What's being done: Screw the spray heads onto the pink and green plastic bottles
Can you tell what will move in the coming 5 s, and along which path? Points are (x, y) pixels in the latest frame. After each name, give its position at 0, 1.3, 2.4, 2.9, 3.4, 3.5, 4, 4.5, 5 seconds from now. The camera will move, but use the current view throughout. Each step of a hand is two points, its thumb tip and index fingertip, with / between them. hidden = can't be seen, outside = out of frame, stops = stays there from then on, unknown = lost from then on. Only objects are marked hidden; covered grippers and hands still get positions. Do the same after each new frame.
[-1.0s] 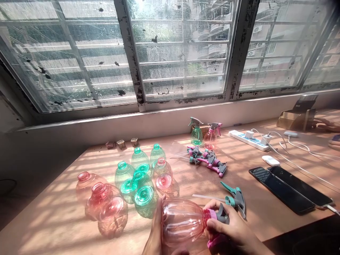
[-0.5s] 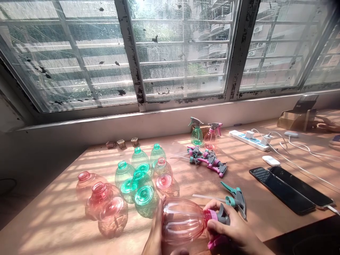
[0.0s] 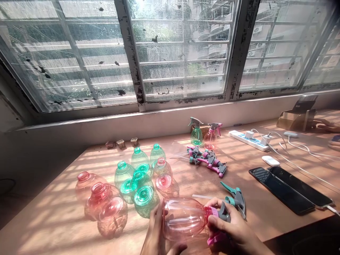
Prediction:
left hand: (176, 239)/(162, 199) (173, 236)/(163, 200) (170, 231)/(162, 200) (171, 231)/(163, 199) (174, 235)/(161, 199) (175, 241)/(160, 200) (176, 241)/(161, 199) (176, 243)/(160, 201) (178, 248)/(160, 200)
right hand: (207, 216)/(207, 211) (207, 220)/(206, 212) (206, 218)/(206, 211) (205, 220)/(205, 213) (206, 217)/(206, 211) (206, 220)/(205, 213) stops

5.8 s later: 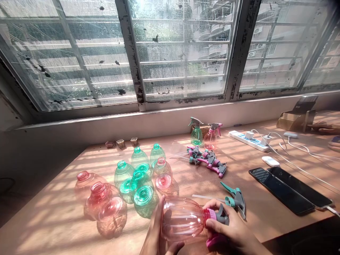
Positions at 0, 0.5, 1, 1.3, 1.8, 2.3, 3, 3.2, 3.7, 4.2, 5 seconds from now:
left hand: (175, 238)/(161, 200) (177, 241)/(162, 200) (178, 242)/(162, 200) (179, 244)/(162, 198) (177, 245)/(160, 199) (178, 248)/(156, 201) (174, 234)/(163, 199) (172, 241)/(162, 201) (175, 241)/(162, 199) (175, 239)/(162, 199) (173, 232)/(164, 201)

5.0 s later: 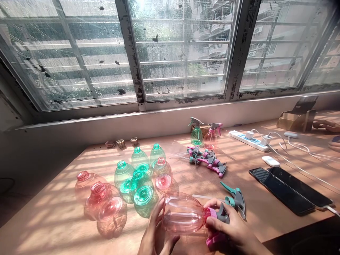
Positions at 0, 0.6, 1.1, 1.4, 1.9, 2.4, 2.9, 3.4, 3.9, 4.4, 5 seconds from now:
left hand: (173, 232)/(164, 201) (164, 226)/(165, 207) (165, 226)/(165, 210) (168, 230)/(165, 209) unknown

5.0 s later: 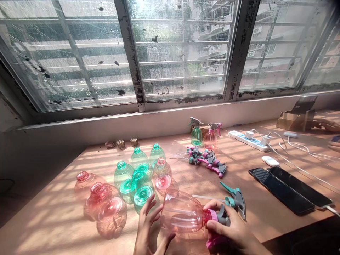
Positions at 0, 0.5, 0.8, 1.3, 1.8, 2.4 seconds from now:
left hand: (169, 229)/(163, 208) (167, 227)/(164, 207) (169, 232)/(164, 210) (173, 235)/(164, 211) (171, 230)/(165, 210) (170, 229)/(163, 206)
right hand: (206, 222)/(206, 213) (206, 226)/(205, 214) (205, 230)/(205, 218) (207, 225)/(206, 214) stops

